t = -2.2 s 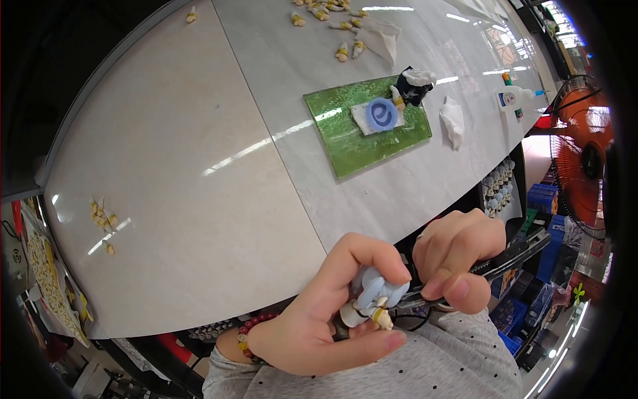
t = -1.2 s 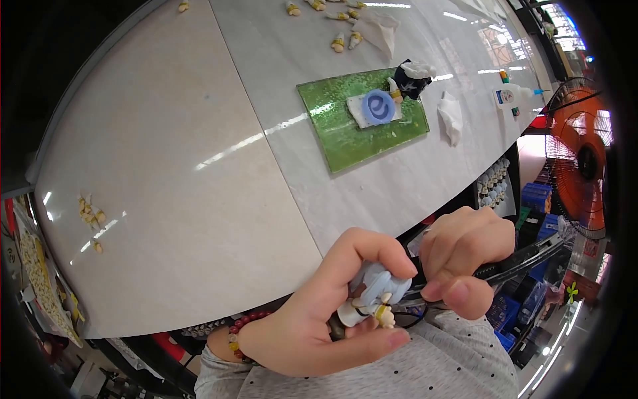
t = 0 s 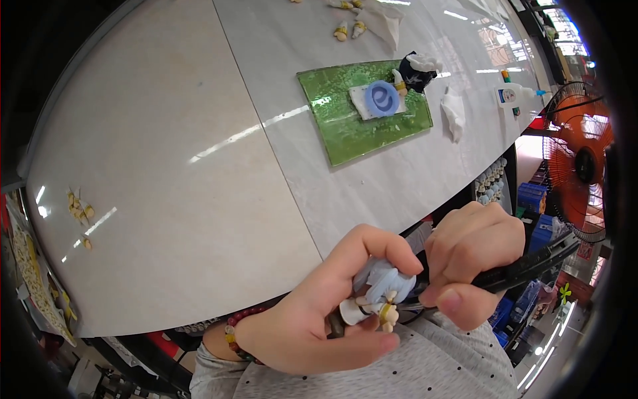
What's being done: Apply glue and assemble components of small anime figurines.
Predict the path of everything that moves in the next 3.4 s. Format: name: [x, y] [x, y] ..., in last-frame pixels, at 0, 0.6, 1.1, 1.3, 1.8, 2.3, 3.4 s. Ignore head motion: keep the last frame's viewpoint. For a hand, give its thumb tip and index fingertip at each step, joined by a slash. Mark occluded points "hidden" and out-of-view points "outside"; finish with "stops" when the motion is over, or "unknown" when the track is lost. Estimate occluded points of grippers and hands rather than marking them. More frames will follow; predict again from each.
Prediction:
blue-haired anime figurine: [378, 293] [381, 305] [380, 306] [380, 306] [379, 304] [377, 301] [374, 298]
black utility knife and slim tool bunch: [498, 278] [487, 284] [497, 285] [498, 286] [498, 285] [496, 282] [490, 281]
left hand: [377, 345]/[397, 265] [393, 349]/[415, 273] [373, 363]/[398, 285] [384, 350]/[414, 284] unknown
right hand: [430, 296]/[451, 291] [438, 300]/[444, 296] [436, 313]/[437, 304] [434, 314]/[436, 305] [434, 314]/[436, 305] [429, 312]/[441, 302] [426, 303]/[446, 296]

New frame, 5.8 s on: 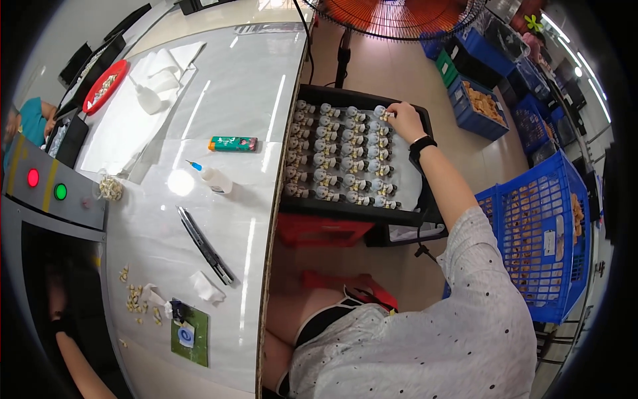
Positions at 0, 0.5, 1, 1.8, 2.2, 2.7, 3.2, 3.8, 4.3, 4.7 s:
blue-haired anime figurine: [387, 116] [393, 117] [404, 120] hidden hidden hidden hidden hidden hidden hidden
blue-haired anime figurine: hidden [72, 325] [119, 361] outside [227, 394] [212, 391] [214, 389] [216, 388] [207, 394] [206, 396]
white glue bottle with blue needle tip: [214, 180] [214, 180] [214, 180] [239, 168] [214, 367] [211, 352] [223, 380] [235, 394] [261, 207] [259, 133]
left hand: [54, 288]/[50, 276] [71, 325]/[57, 311] outside outside/[234, 394] outside/[222, 355] outside/[207, 370] outside/[201, 379] [237, 398]/[202, 378] outside/[206, 381] outside/[201, 385]
right hand: [389, 117]/[391, 112] [396, 121]/[394, 117] [409, 120]/[407, 118] [242, 180]/[242, 170] [225, 373]/[223, 353] [218, 366]/[214, 339] outside/[223, 376] outside/[230, 380] [245, 233]/[241, 180] [248, 152]/[255, 114]

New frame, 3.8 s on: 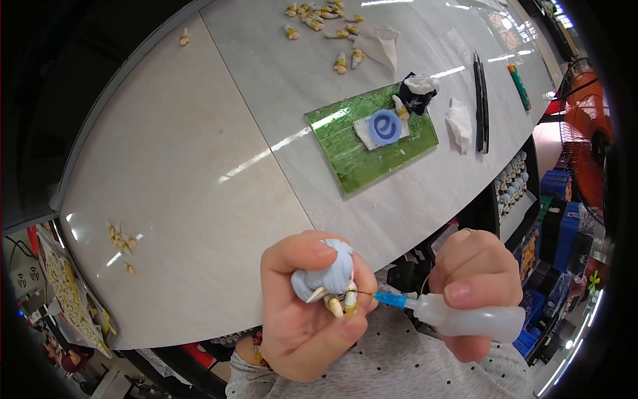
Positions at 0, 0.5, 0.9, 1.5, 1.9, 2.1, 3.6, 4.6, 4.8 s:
blue-haired anime figurine: [329, 278] [320, 292] [321, 300] [319, 315] [343, 336] [351, 333] [386, 310] stops
white glue bottle with blue needle tip: [465, 318] [554, 155] [524, 93] stops
black utility knife and slim tool bunch: [481, 104] [481, 104] [481, 104] [481, 104] [503, 112] [546, 148] [496, 287] stops
left hand: [364, 318]/[318, 242] [315, 351]/[322, 255] [318, 361]/[311, 262] [322, 375]/[310, 258] [371, 389]/[330, 305] [384, 381]/[339, 305] [404, 359]/[402, 270] [405, 352]/[405, 273] [405, 354]/[404, 275]
right hand: [465, 375]/[455, 287] [571, 168]/[564, 132] [522, 94]/[539, 88] [484, 95]/[485, 76] [504, 105]/[491, 77] [591, 217]/[583, 152] [437, 317]/[441, 308] [439, 325]/[436, 313] [437, 319]/[442, 310]

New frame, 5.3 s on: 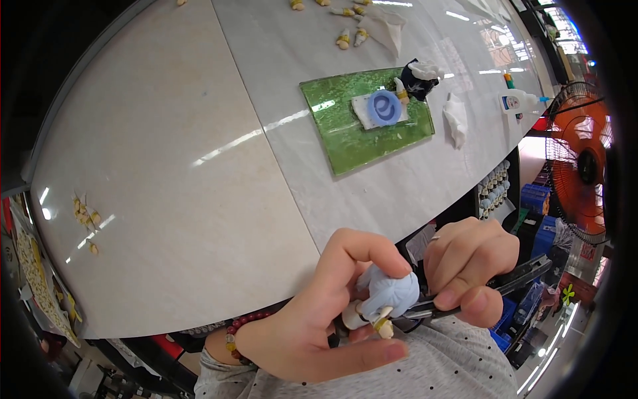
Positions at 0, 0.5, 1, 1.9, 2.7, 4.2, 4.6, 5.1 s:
blue-haired anime figurine: [382, 299] [379, 298] [381, 299] [379, 315] [524, 218] hidden hidden hidden
blue-haired anime figurine: hidden hidden hidden hidden hidden hidden [324, 335] [309, 318]
white glue bottle with blue needle tip: [519, 101] [519, 101] [519, 101] [519, 101] [519, 101] [519, 101] [528, 192] [472, 229]
black utility knife and slim tool bunch: [478, 292] [474, 302] [468, 311] [480, 104] stops
left hand: [402, 344]/[402, 263] [398, 350]/[393, 262] [402, 351]/[386, 257] [363, 383]/[365, 263] unknown
right hand: [451, 311]/[446, 302] [452, 312]/[434, 306] [469, 321]/[454, 313] [403, 320]/[410, 279] [516, 220]/[520, 210] [521, 160]/[529, 149] [541, 198]/[514, 164] [492, 262]/[430, 201]

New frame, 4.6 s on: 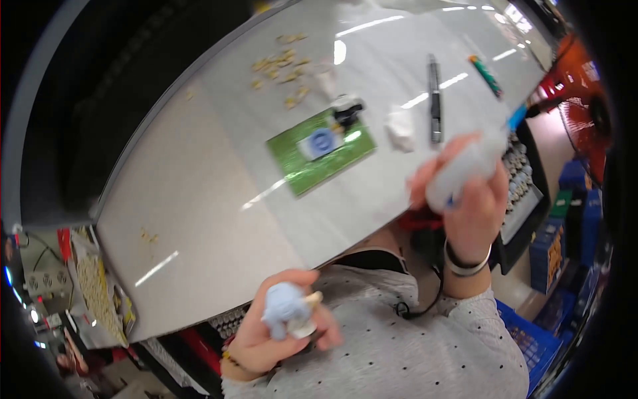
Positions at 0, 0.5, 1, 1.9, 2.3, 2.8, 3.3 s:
blue-haired anime figurine: [289, 311] [265, 288] [264, 254] [249, 259] [247, 259] [233, 260] [226, 266]
white glue bottle with blue needle tip: [469, 168] [387, 217] [372, 203] [350, 301] [338, 307] [522, 162] [489, 84]
left hand: [304, 337]/[297, 270] [254, 320]/[302, 239] [233, 265]/[277, 223] [264, 300]/[233, 226] [260, 300]/[233, 226] [220, 291]/[234, 226] [216, 301]/[223, 231]
right hand: [477, 168]/[445, 146] [403, 243]/[363, 203] [383, 220]/[359, 197] [365, 369]/[357, 284] [348, 365]/[345, 293] [537, 178]/[522, 122] [482, 83]/[498, 72]

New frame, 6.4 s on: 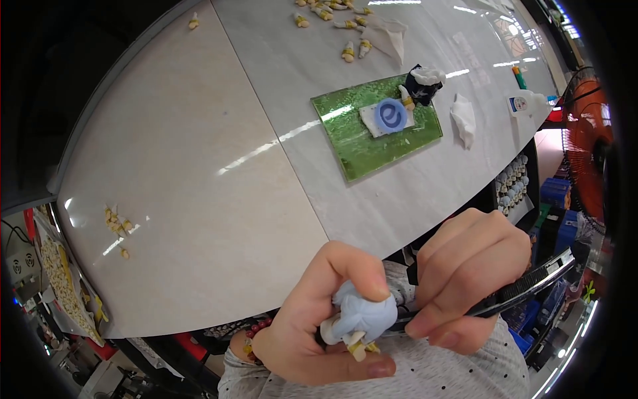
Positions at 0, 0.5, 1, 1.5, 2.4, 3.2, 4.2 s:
blue-haired anime figurine: [359, 319] [365, 318] [377, 313] [380, 311] [384, 303] [343, 306] [376, 312]
black utility knife and slim tool bunch: [493, 302] [490, 306] [502, 303] [503, 300] [507, 294] [474, 295] [506, 306]
left hand: [387, 366]/[378, 286] [391, 377]/[382, 283] [401, 363]/[402, 279] [405, 357]/[408, 275] [401, 355]/[420, 268] [372, 346]/[364, 273] [387, 349]/[386, 274]
right hand: [424, 342]/[414, 327] [457, 350]/[435, 322] [436, 341]/[424, 321] [433, 341]/[425, 321] [484, 272]/[486, 247] [387, 332]/[400, 317] [427, 328]/[434, 317]

